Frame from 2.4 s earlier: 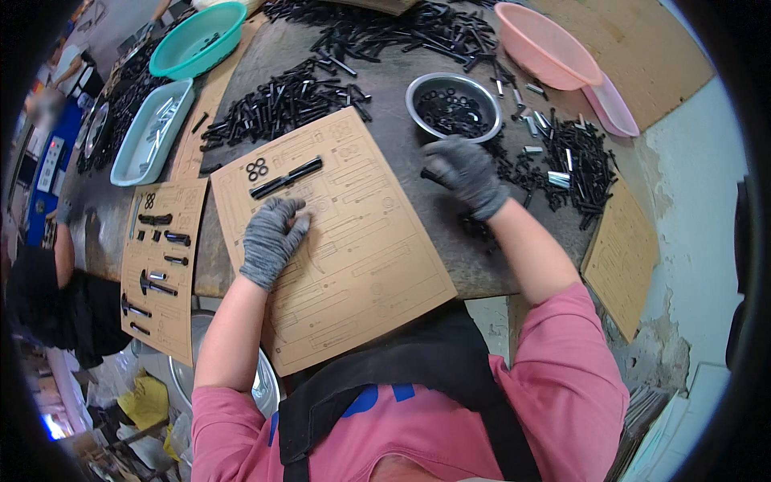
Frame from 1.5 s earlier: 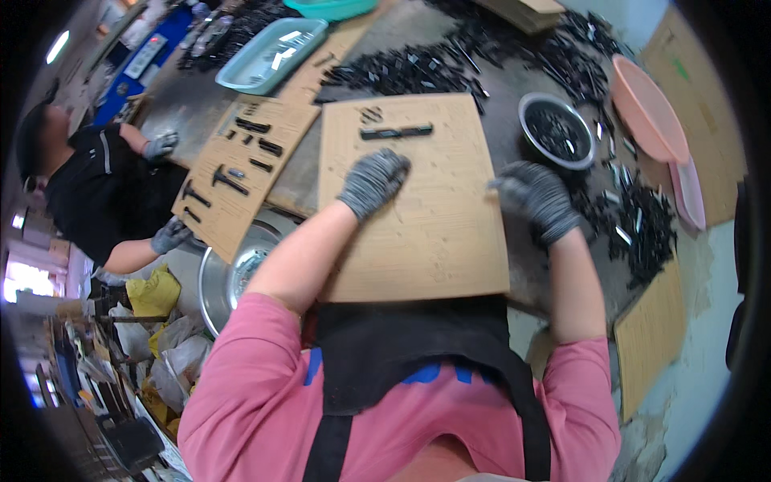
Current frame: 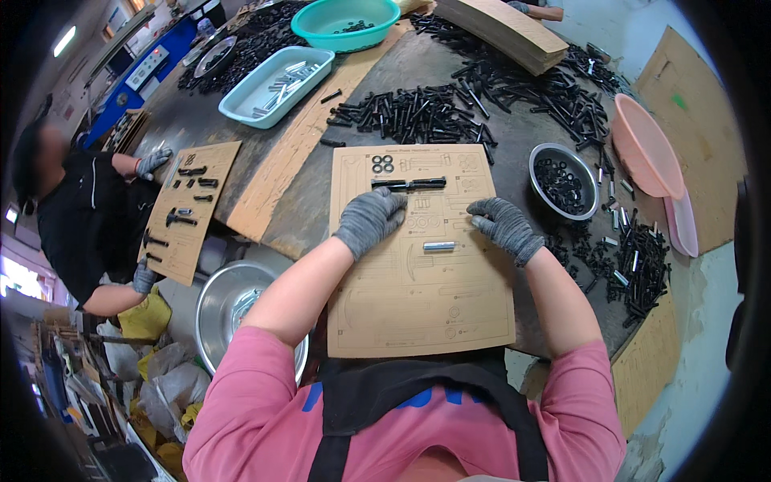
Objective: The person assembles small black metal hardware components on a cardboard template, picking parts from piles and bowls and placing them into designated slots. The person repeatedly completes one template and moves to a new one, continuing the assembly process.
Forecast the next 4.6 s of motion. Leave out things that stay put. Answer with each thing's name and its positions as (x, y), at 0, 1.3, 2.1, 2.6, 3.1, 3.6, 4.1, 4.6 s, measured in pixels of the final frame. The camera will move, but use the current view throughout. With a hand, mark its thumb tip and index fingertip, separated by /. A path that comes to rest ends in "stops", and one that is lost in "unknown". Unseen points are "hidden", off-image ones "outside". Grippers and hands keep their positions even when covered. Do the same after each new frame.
black T-handle bolt: hidden hidden hidden (618, 195) (471, 241) (550, 259) (492, 273) (446, 258)
black T-handle bolt: hidden hidden hidden (614, 195) (469, 245) (445, 242) (455, 261) (398, 284)
left hand: (401, 210)/(399, 200) (403, 217)/(402, 211) (410, 215)/(407, 209) (420, 207)/(416, 199) (474, 273)/(472, 260) (444, 253)/(443, 238) (465, 277)/(465, 258) (399, 301)/(404, 277)
right hand: (474, 221)/(472, 211) (595, 165)/(604, 162) (591, 184)/(596, 182) (615, 209)/(614, 210) (475, 291)/(470, 262) (534, 294)/(536, 272) (485, 314)/(496, 282) (464, 307)/(468, 280)

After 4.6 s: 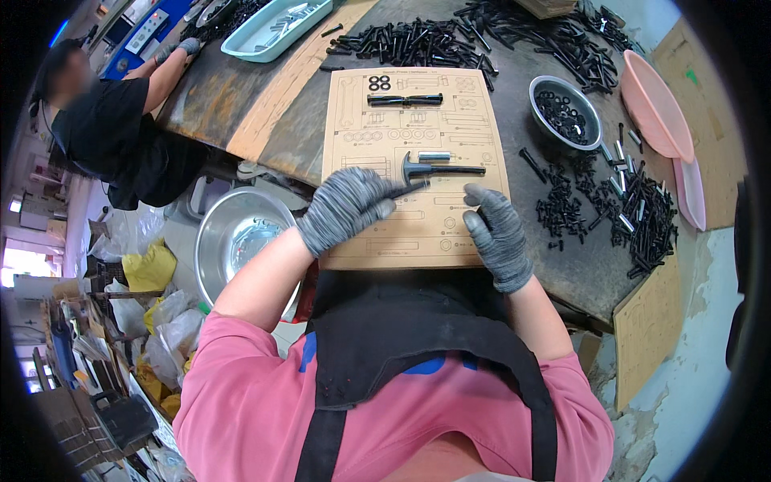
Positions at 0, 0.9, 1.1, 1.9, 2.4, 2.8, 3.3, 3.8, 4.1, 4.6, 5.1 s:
black T-handle bolt: (392, 193) (370, 216) (377, 216) stops
pair of black bolts: hidden hidden hidden hidden hidden (638, 213) (482, 147) (471, 115) (461, 117) (469, 120) (469, 120)
long thin black bolt: hidden hidden hidden hidden hidden (638, 215) (488, 147) (503, 114) (461, 126) (467, 132) (469, 131)
black hex bolt: hidden hidden hidden hidden hidden (635, 216) (490, 150) hidden hidden hidden hidden
left hand: (392, 209)/(398, 186) (336, 206)/(337, 190) (346, 199)/(346, 182) (370, 199)/(373, 184) (373, 200)/(377, 185) (403, 185)/(411, 162) (477, 157)/(490, 133) (463, 117)/(462, 108) (446, 123)/(442, 114) (460, 128)/(463, 114) (454, 140)/(455, 129)
right hand: (460, 220)/(464, 190) (443, 221)/(442, 205) (531, 216)/(533, 202) (640, 273)/(641, 253) (630, 259)/(638, 252) (628, 215)/(631, 205) (480, 170)/(473, 158) (507, 123)/(510, 118) (473, 138)/(469, 128) (507, 174)/(508, 159) (517, 181)/(518, 167)

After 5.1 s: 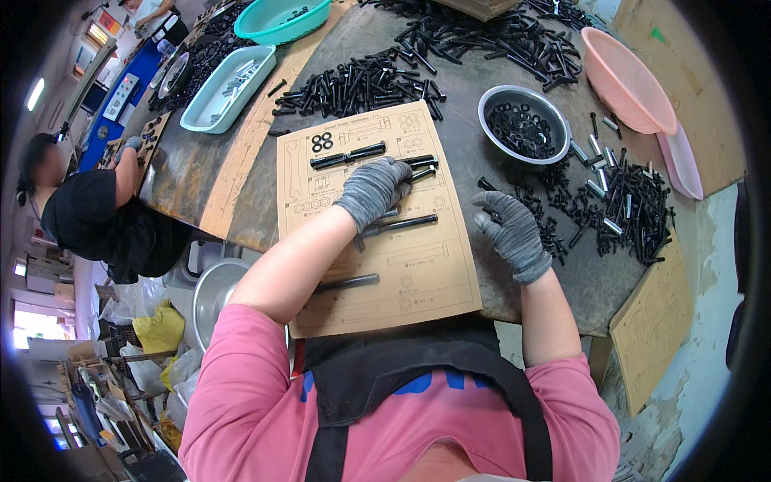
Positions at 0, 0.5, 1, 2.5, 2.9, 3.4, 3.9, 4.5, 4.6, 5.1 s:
black hex bolt: hidden (504, 218) (357, 289) (347, 314) stops
silver open-end wrench: hidden hidden hidden hidden hidden hidden hidden hidden (254, 302) (238, 280)
silver open-end wrench: hidden hidden hidden hidden hidden hidden hidden hidden (254, 302) (238, 280)
left hand: (407, 185)/(407, 172) (408, 186)/(410, 168) (326, 205)/(324, 193) (268, 324)/(263, 322) (269, 320)/(264, 323) (246, 292)/(248, 290) (251, 299)/(248, 295) (259, 308)/(250, 303) (257, 309)/(248, 305) (238, 277)/(239, 265)
right hand: (477, 217)/(477, 201) (490, 213)/(491, 201) (379, 290)/(376, 277) (423, 296)/(416, 281) (391, 290)/(385, 277) (359, 278)/(352, 263) (338, 276)/(334, 259) (363, 279)/(356, 265) (369, 282)/(361, 269) (332, 312)/(324, 283)

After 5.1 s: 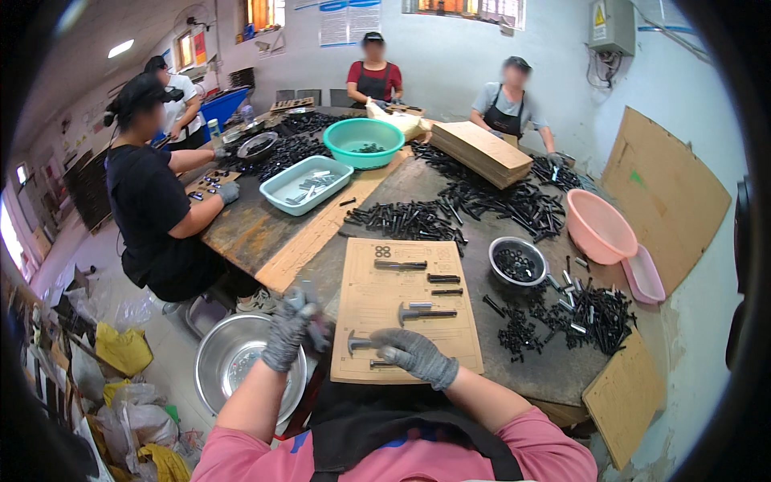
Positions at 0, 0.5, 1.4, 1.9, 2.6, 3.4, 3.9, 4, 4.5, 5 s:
silver open-end wrench: (307, 316) (420, 306) (387, 301) (395, 308) (359, 250) (358, 257) stops
silver open-end wrench: (307, 316) (416, 303) (407, 296) (403, 305) (354, 252) hidden hidden hidden (163, 202) (284, 186)
left hand: (311, 312)/(311, 306) (417, 312)/(419, 309) (383, 298)/(401, 293) (392, 304)/(404, 297) (362, 260)/(360, 248) (360, 264)/(350, 262) (365, 265)/(356, 262) (363, 261)/(356, 260) (165, 189)/(167, 189) (313, 205)/(307, 200)
right hand: (385, 352)/(376, 337) (419, 336)/(401, 340) (415, 327)/(393, 330) (415, 333)/(385, 341) (412, 342)/(393, 341) (415, 353)/(400, 353) (451, 330)/(446, 329) (460, 328)/(454, 327) (459, 325)/(452, 325) (454, 326)/(446, 326)

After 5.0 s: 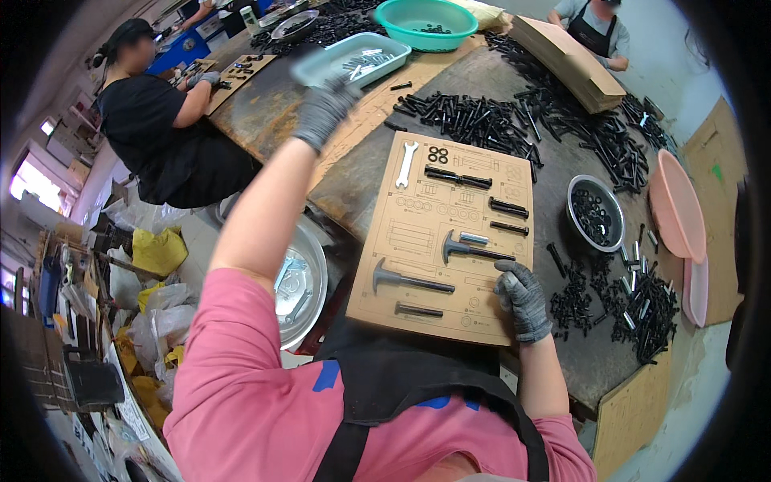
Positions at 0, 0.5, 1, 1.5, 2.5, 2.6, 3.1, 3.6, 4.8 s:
bunch of small black screws: hidden hidden hidden (557, 297) (560, 292) (563, 291) (522, 211) (462, 199) (451, 201)
left hand: (349, 89)/(342, 83) (413, 170)/(398, 164) (399, 152)/(389, 151) (545, 301)/(557, 286) (554, 295)/(550, 295) (555, 297)/(550, 298) (506, 218)/(511, 214) (461, 191)/(464, 184) (440, 199)/(441, 180)
right hand: (506, 277)/(498, 270) (502, 279)/(494, 271) (518, 302)/(513, 291) (550, 322)/(565, 302) (554, 308)/(561, 295) (557, 308)/(563, 292) (559, 310)/(561, 298) (573, 272)/(571, 267) (465, 203)/(467, 194)

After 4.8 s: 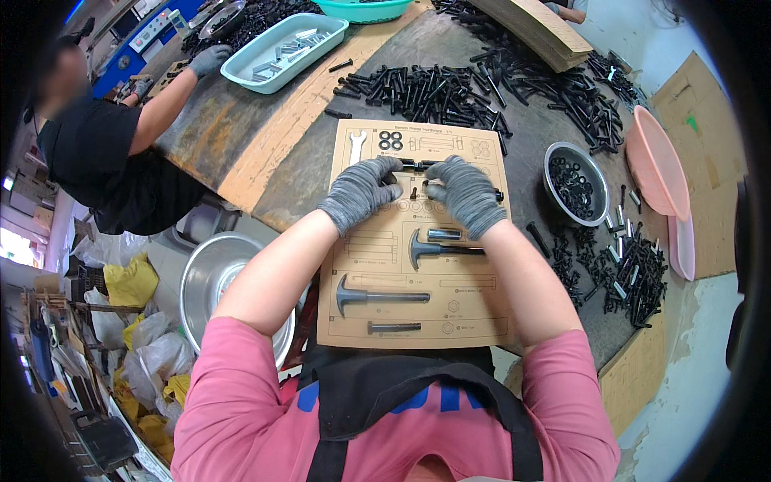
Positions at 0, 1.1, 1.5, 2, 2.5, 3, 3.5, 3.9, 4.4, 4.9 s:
bunch of small black screws: (412, 192) (427, 185) (428, 184) (429, 184) (429, 184) (429, 184) (429, 184) hidden hidden hidden
bunch of small black screws: hidden hidden hidden (543, 295) (539, 290) (544, 278) (372, 182) (372, 180) (375, 178) (390, 180)
left hand: (400, 192)/(398, 169) (427, 194)/(424, 181) (426, 195)/(424, 175) (517, 260)/(530, 236) (525, 283)/(528, 275) (529, 275)/(533, 263) (372, 183)/(364, 173) (373, 188)/(368, 168) (380, 194)/(383, 175) (386, 196)/(383, 181)
right hand: (429, 191)/(430, 180) (442, 179)/(440, 176) (472, 185)/(471, 172) (553, 313)/(562, 296) (542, 305)/(545, 295) (539, 306)/(539, 303) (546, 296)/(548, 292) (422, 188)/(424, 185) (386, 197)/(389, 190) (407, 179)/(402, 176)

